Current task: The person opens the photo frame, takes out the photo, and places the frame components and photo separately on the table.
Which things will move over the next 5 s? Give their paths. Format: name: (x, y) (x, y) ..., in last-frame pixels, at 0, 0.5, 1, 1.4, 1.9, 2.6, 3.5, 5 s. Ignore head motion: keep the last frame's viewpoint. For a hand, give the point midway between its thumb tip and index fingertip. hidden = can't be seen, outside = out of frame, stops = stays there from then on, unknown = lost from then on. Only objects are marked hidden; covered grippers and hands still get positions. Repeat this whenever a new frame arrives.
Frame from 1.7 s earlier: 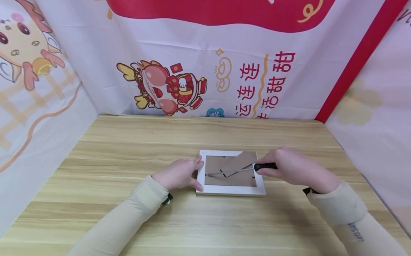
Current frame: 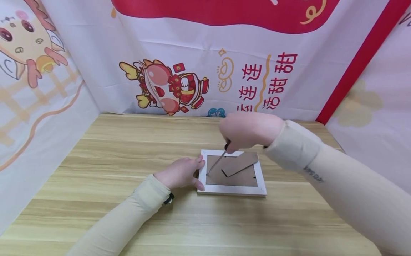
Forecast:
black and yellow handled screwdriver: (225, 151) (249, 162) (241, 158) (228, 152) (213, 151) (206, 150) (232, 151) (203, 148)
right hand: (229, 153) (252, 166) (244, 164) (231, 155) (212, 148) (205, 147) (234, 153) (194, 143)

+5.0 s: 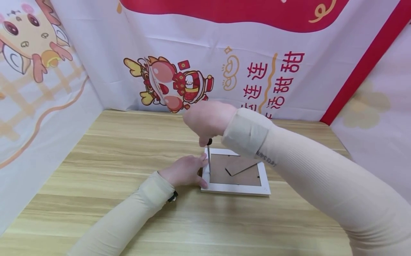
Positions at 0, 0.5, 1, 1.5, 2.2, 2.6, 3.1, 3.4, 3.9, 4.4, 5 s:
black and yellow handled screwdriver: (209, 147) (219, 145) (209, 148) (208, 148) (215, 150) (213, 150) (240, 130) (273, 120) (298, 137) (306, 150) (306, 159)
right hand: (199, 142) (215, 141) (202, 142) (201, 142) (206, 142) (204, 142) (236, 130) (266, 125) (293, 142) (301, 155) (302, 163)

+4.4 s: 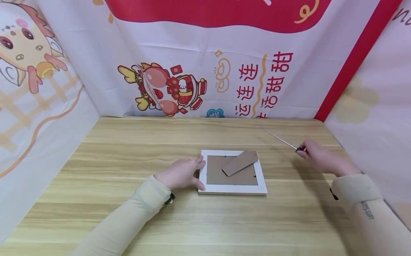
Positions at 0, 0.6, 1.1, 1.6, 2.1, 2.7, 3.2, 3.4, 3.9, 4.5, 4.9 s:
black and yellow handled screwdriver: (293, 147) (295, 156) (296, 157) (302, 157) stops
left hand: (203, 174) (203, 174) (203, 174) (203, 174) (202, 170) (200, 157) (199, 164) (197, 168) (202, 169) (201, 197) (203, 204)
right hand: (294, 153) (296, 160) (297, 161) (287, 155) (263, 176) (258, 190) (257, 188) (257, 181) (265, 153) (250, 147) (239, 149)

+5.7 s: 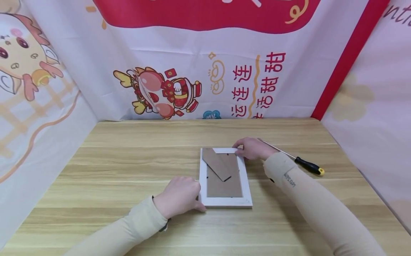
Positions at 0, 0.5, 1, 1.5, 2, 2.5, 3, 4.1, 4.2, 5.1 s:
black and yellow handled screwdriver: (293, 158) (293, 158) (293, 158) (293, 158) (288, 155) (284, 152) (263, 159) (244, 170) (243, 169) (215, 154)
left hand: (196, 206) (194, 193) (198, 172) (201, 174) stops
right hand: (231, 151) (249, 141) (288, 146) (301, 161) (298, 164) (294, 161) (271, 162) (253, 177) (252, 177) (224, 156)

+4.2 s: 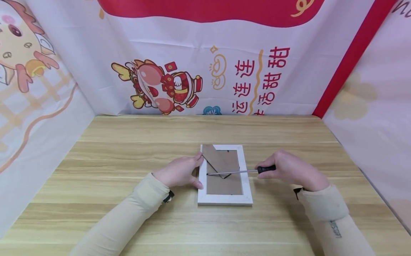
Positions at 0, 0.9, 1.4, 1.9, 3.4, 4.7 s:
black and yellow handled screwdriver: (253, 171) (223, 152) (232, 153) (250, 168) (202, 150) (223, 150)
right hand: (254, 175) (226, 153) (237, 159) (250, 171) (191, 141) (227, 151)

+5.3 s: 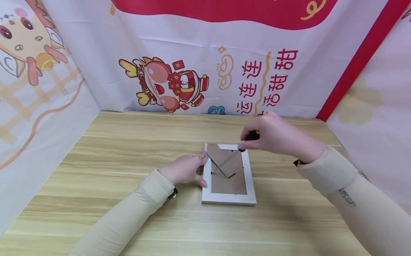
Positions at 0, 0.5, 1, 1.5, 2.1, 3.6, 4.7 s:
black and yellow handled screwdriver: (239, 151) (211, 148) (201, 148) (203, 149) (218, 147) (238, 129) (296, 147)
right hand: (238, 148) (200, 139) (183, 142) (186, 144) (214, 143) (240, 129) (300, 152)

